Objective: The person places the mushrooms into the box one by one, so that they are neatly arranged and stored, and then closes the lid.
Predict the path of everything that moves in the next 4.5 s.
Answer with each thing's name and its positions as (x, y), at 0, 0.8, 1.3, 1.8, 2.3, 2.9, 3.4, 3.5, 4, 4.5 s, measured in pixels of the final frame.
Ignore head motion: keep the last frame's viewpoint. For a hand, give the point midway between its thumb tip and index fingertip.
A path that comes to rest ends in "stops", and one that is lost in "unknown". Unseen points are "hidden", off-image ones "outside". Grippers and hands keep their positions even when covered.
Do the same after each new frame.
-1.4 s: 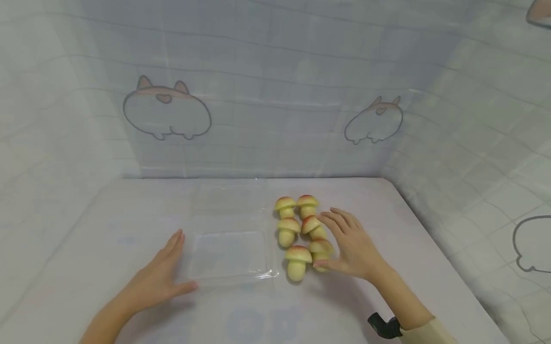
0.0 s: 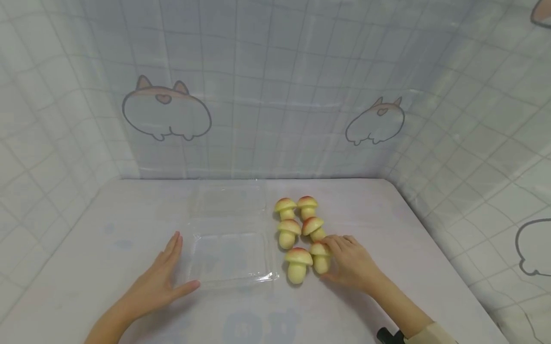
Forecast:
yellow toy mushroom with red-tipped cap: (320, 257) (326, 250) (314, 235) (292, 233) (271, 235) (256, 240) (254, 250) (254, 250) (253, 252) (252, 259)
right hand: (314, 262) (320, 252) (309, 240) (287, 237) (265, 240) (249, 244) (246, 255) (245, 255) (246, 256) (245, 260)

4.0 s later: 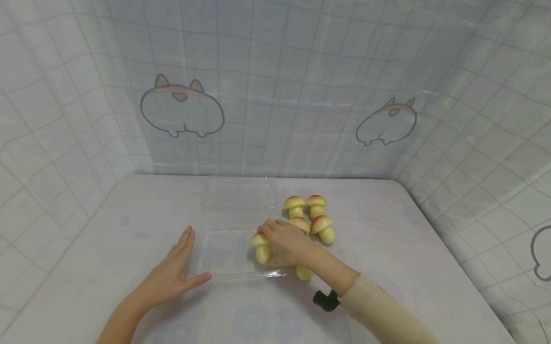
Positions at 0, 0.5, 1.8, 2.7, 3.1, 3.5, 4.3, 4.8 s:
yellow toy mushroom with red-tipped cap: (303, 269) (303, 269) (303, 269) (303, 269) (303, 269) (303, 269) (302, 259) (303, 257)
right hand: (255, 251) (254, 255) (261, 245) (292, 248) (301, 250) (302, 255) (294, 265) (296, 262)

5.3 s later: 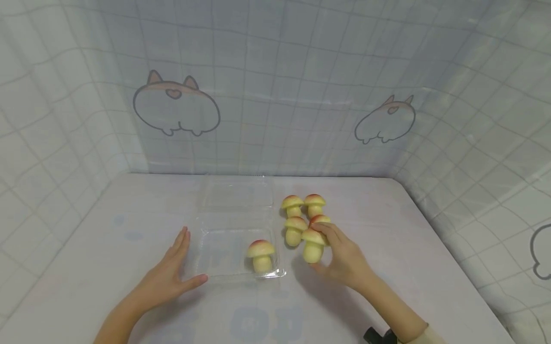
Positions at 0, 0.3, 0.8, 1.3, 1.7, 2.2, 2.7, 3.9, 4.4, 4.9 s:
yellow toy mushroom with red-tipped cap: (313, 245) (318, 234) (311, 231) (296, 229) (285, 229) (268, 232) (252, 236) (236, 245) (236, 252) (230, 260)
right hand: (306, 247) (310, 238) (304, 233) (290, 231) (277, 233) (259, 235) (243, 239) (225, 250) (223, 256) (219, 262)

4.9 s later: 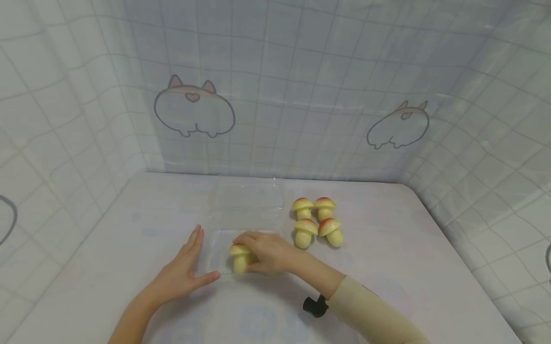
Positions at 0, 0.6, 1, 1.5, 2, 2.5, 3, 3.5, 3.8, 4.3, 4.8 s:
right hand: (230, 259) (230, 255) (238, 245) (259, 241) (281, 237) (300, 233) (309, 227) (307, 227) (301, 230) (294, 236) (293, 239)

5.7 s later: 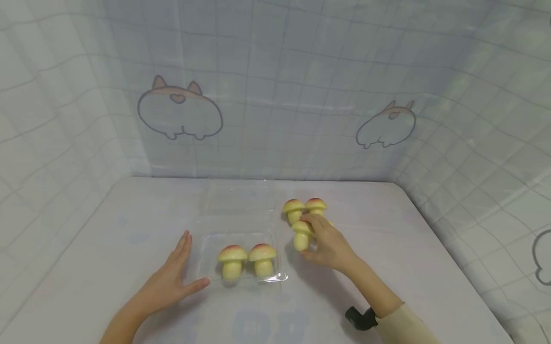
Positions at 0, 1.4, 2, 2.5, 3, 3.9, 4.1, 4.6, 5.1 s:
yellow toy mushroom with red-tipped cap: (302, 235) (282, 229) (271, 230) (262, 230) (247, 232) (223, 236) (218, 239) (210, 247) (203, 258)
right hand: (295, 238) (273, 232) (262, 233) (252, 232) (238, 234) (214, 237) (208, 241) (199, 251) (191, 261)

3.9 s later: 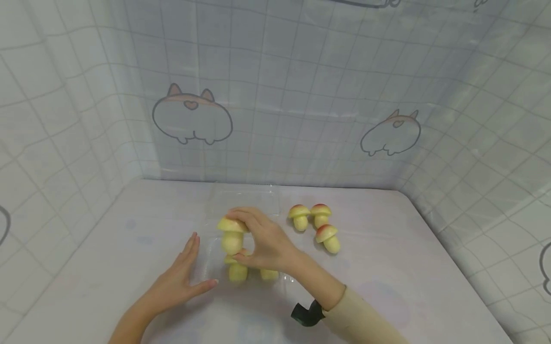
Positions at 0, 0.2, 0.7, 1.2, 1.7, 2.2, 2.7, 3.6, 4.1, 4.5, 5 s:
yellow toy mushroom with red-tipped cap: (232, 235) (227, 238) (219, 247) (211, 258) (209, 261) (209, 261) (212, 261) stops
right hand: (223, 236) (217, 240) (208, 250) (200, 260) (198, 264) (197, 262) (202, 260) (222, 249) (236, 245) (250, 241) (271, 238)

